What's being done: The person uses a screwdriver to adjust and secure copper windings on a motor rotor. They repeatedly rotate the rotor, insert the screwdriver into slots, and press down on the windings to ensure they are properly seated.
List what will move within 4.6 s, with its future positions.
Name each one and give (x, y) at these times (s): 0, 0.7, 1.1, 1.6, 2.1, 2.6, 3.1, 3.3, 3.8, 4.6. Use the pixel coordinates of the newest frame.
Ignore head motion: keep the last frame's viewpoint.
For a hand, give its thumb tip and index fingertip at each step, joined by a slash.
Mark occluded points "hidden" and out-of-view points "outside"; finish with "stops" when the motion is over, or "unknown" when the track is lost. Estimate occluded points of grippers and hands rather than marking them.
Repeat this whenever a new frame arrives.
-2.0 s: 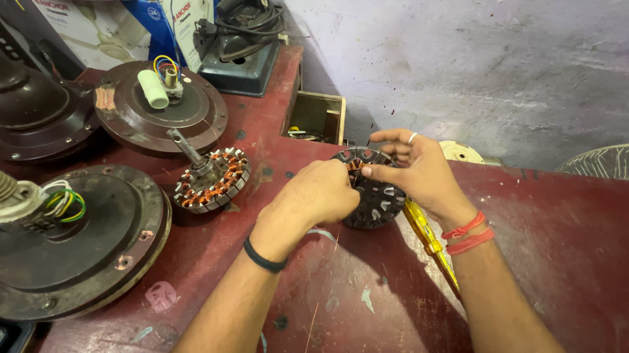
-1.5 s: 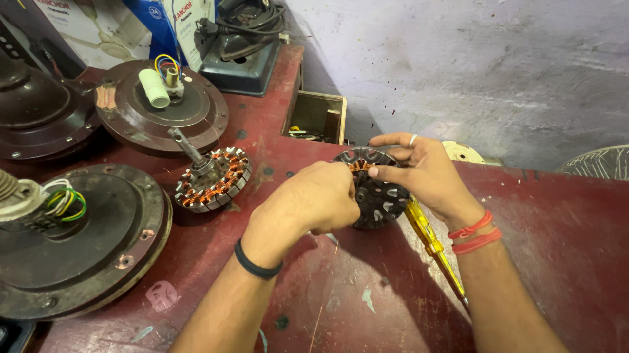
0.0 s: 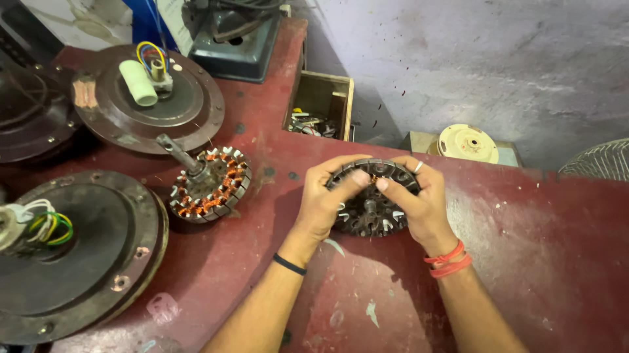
black slotted motor rotor with partial copper windings: (371, 198) (382, 210) (397, 234) (397, 273) (379, 247) (377, 245) (375, 262) (373, 255) (381, 264) (390, 255)
left hand: (364, 173)/(371, 161) (334, 172)/(347, 193) (342, 187)/(354, 199) (353, 229)/(356, 252) (382, 219)/(373, 191) (386, 222)/(374, 200) (344, 240)/(339, 210) (355, 275)/(352, 255) (358, 231)/(354, 237) (377, 204)/(374, 224)
right hand: (381, 180)/(380, 170) (388, 191)/(386, 179) (413, 220)/(411, 203) (413, 258)/(409, 240) (384, 308)/(400, 283) outside (394, 258)/(379, 220) (388, 260)/(374, 231) (386, 258)/(381, 238) (406, 241)/(402, 215)

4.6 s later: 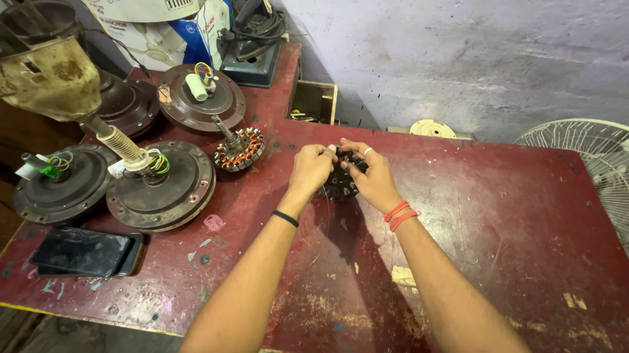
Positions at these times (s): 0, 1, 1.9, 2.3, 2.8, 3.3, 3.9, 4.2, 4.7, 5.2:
left hand: (331, 146)/(333, 161) (329, 155)/(326, 162) (331, 154)/(329, 161) (329, 155)/(327, 161) (330, 154)/(333, 166) (328, 173)/(326, 178) (322, 186)/(329, 186) (323, 187)/(331, 189) (328, 199)/(334, 202) (326, 211)/(335, 216)

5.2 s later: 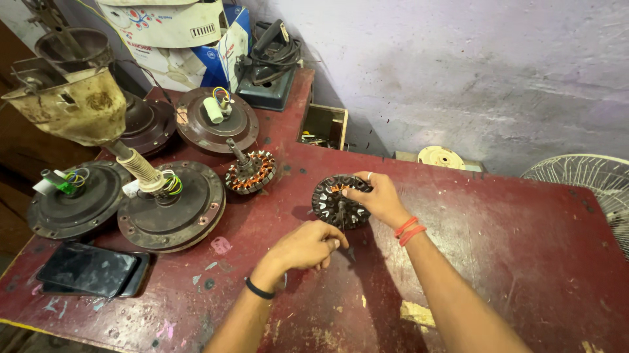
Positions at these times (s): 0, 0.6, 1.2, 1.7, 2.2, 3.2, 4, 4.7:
left hand: (335, 242)/(344, 248) (336, 189)/(341, 202) (340, 183)/(334, 199) (335, 176)/(336, 194) (338, 176)/(342, 195) (341, 185)/(341, 196) (339, 189)/(338, 210) (335, 213)/(324, 231)
right hand: (346, 193)/(346, 183) (350, 193)/(348, 185) (348, 186)/(344, 158) (353, 174)/(349, 170) (357, 173)/(353, 167) (351, 188)/(348, 172) (349, 197)/(346, 190) (349, 196)/(350, 190)

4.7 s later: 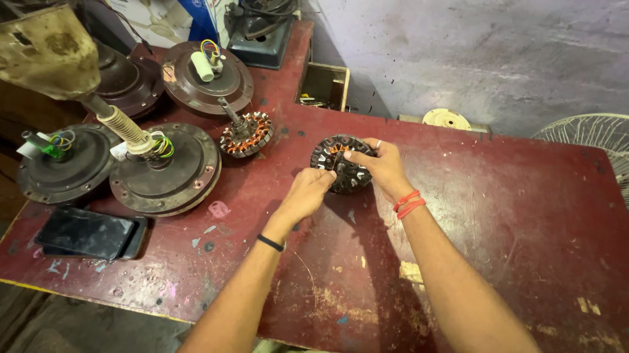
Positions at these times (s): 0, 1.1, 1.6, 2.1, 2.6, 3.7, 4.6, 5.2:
left hand: (332, 173)/(321, 192) (343, 151)/(342, 136) (338, 148)/(340, 136) (343, 149)/(341, 138) (336, 136)/(345, 136) (345, 129)/(351, 127) (347, 153)/(354, 134) (342, 152)/(345, 141)
right hand: (348, 155)/(349, 149) (347, 151)/(347, 146) (350, 149)/(348, 142) (365, 154)/(376, 148) (317, 202)/(307, 213) (330, 154)/(335, 165) (359, 132)/(362, 133) (371, 149)/(368, 148)

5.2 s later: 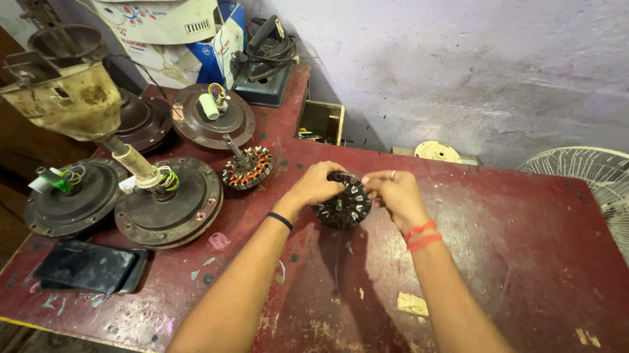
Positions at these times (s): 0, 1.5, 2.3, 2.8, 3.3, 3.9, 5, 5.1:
left hand: (340, 186)/(343, 175) (346, 187)/(355, 176) (325, 190)/(323, 175) (338, 197)/(337, 205) (338, 169)/(347, 159) (344, 176)/(349, 170) (341, 175)/(357, 170) (345, 177)/(360, 170)
right hand: (367, 183)/(365, 181) (294, 323)/(294, 319) (356, 189)/(352, 169) (353, 200)/(353, 191) (354, 199)/(356, 191) (355, 201)/(359, 188) (370, 194)/(366, 201) (373, 191)/(369, 199)

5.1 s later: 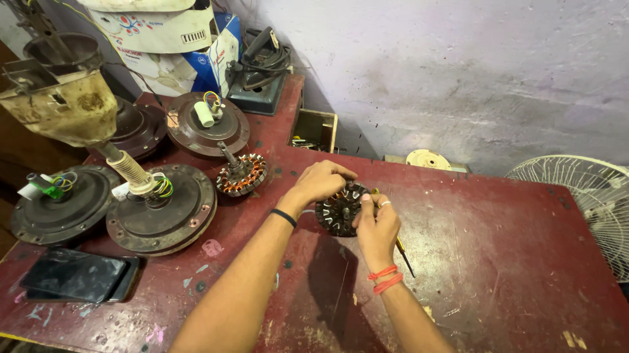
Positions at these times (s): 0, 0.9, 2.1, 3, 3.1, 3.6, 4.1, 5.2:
black slotted motor rotor with partial copper windings: (343, 209) (346, 207) (345, 209) (343, 205) (343, 203) (347, 210) (345, 211) (345, 195)
left hand: (338, 183)/(352, 176) (340, 191)/(353, 181) (343, 197)/(344, 182) (345, 185)/(352, 175) (346, 189)/(350, 175) (351, 198)/(351, 181) (350, 190)/(351, 183) (338, 177)/(340, 175)
right hand: (365, 197)/(361, 204) (363, 207)/(362, 212) (323, 290)/(323, 297) (347, 195)/(347, 202) (348, 195)/(347, 198) (323, 287)/(323, 286) (348, 199)/(348, 209) (364, 186)/(363, 172)

